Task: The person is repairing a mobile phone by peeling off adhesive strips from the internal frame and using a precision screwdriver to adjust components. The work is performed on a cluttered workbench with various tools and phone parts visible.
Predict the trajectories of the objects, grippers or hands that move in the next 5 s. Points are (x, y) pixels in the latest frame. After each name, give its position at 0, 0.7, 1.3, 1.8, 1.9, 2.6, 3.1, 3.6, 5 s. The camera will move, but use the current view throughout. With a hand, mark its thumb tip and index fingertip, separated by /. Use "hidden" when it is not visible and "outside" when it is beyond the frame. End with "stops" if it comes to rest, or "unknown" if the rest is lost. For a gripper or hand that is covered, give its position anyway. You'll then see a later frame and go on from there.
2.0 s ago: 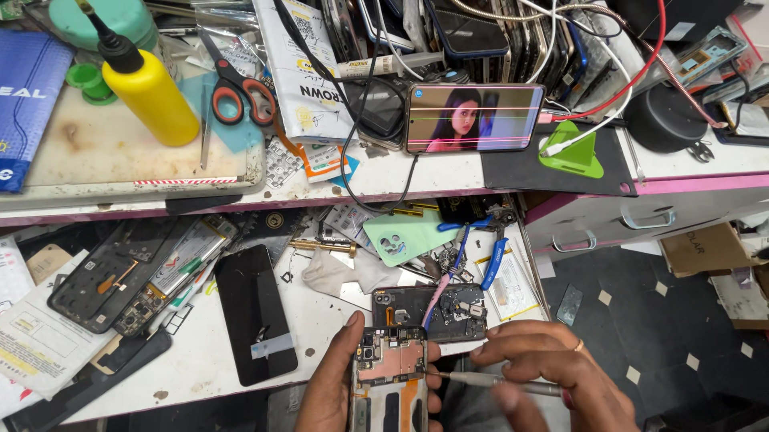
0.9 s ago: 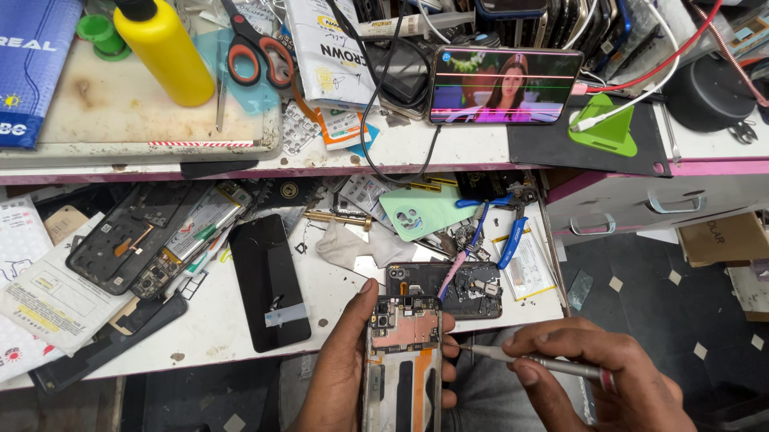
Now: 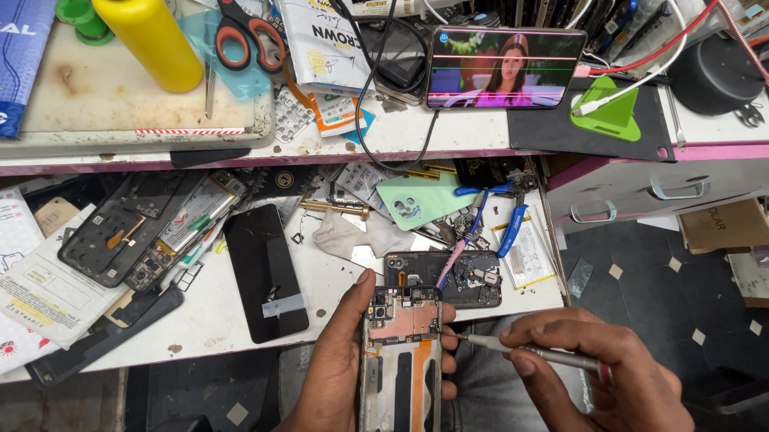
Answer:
opened phone frame with exposed circuit board: (402, 368) (403, 368) (401, 368) (402, 367) (403, 368) (427, 386) (426, 389) (434, 396) (432, 401)
silver precision screwdriver: (531, 352) (529, 355) (524, 354) (552, 349) (557, 343) (555, 368) (552, 365) (544, 362) (538, 354)
left hand: (362, 271)/(448, 309) (364, 274)/(449, 308) (359, 275)/(441, 303) (360, 274)/(447, 306) (363, 275)/(449, 309) (397, 294)/(479, 306) (402, 297)/(479, 309) (398, 296)/(485, 318) (404, 303)/(485, 332)
right hand: (523, 350)/(546, 327) (517, 357)/(547, 336) (511, 360)/(536, 343) (541, 348)/(568, 329) (559, 341)/(594, 321) (562, 365)/(589, 347) (559, 363)/(588, 353) (521, 349)/(571, 338) (517, 375)/(518, 357)

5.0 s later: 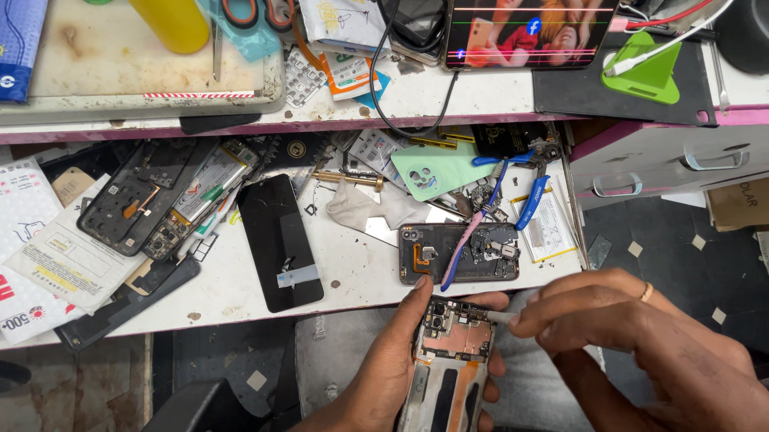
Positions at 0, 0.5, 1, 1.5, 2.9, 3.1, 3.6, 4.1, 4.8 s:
opened phone frame with exposed circuit board: (447, 377) (448, 370) (450, 368) (451, 372) (413, 320) (409, 315) (408, 308) (407, 306) (405, 317)
silver precision screwdriver: (565, 332) (553, 329) (564, 328) (582, 320) (531, 234) (504, 231) (486, 236) (484, 235) (560, 252)
left hand: (419, 277)/(503, 308) (417, 281)/(489, 300) (417, 281)/(486, 300) (420, 280)/(491, 302) (369, 224)/(452, 257) (367, 228)/(432, 238) (372, 222)/(441, 244) (371, 220)/(436, 242) (367, 225)/(436, 256)
right hand: (540, 354)/(543, 335) (531, 336)/(563, 309) (558, 331)/(582, 309) (580, 323)/(590, 304) (533, 239)/(532, 216) (503, 239)/(498, 221) (490, 244)/(483, 229) (493, 242)/(486, 228) (544, 252)/(565, 237)

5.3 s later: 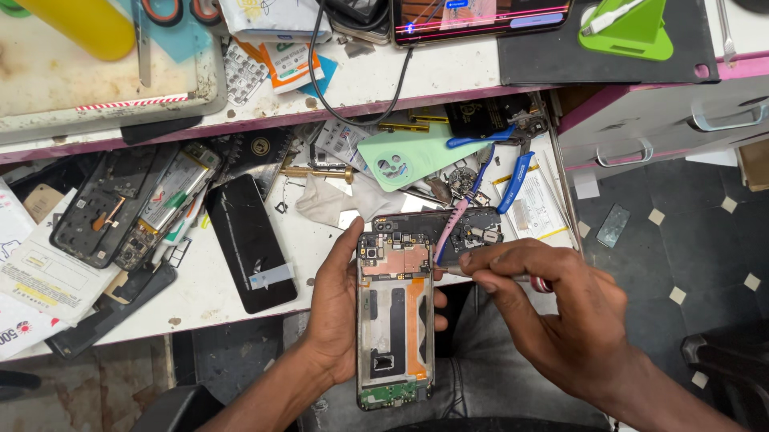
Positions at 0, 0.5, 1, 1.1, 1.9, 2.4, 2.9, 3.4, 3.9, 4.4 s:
opened phone frame with exposed circuit board: (395, 317) (394, 317) (394, 317) (395, 318) (395, 316) (394, 314) (393, 315) (387, 314) (370, 314) (364, 316)
silver precision screwdriver: (495, 275) (494, 275) (489, 270) (487, 270) (488, 263) (487, 259) (487, 262) (476, 283) (435, 305) (428, 310)
left hand: (351, 222)/(429, 252) (348, 220)/(429, 253) (352, 222)/(429, 253) (354, 223)/(430, 251) (352, 222)/(429, 253) (347, 220)/(428, 246) (347, 219)/(428, 247) (332, 211)/(424, 230) (301, 214)/(400, 223) (295, 216)/(391, 222)
right hand: (483, 275)/(507, 266) (483, 275)/(507, 264) (481, 273)/(488, 250) (485, 292)/(476, 256) (481, 272)/(486, 250) (482, 269)/(488, 245) (479, 273)/(486, 250) (468, 294)/(488, 273) (438, 334)/(449, 347) (427, 340)/(440, 356)

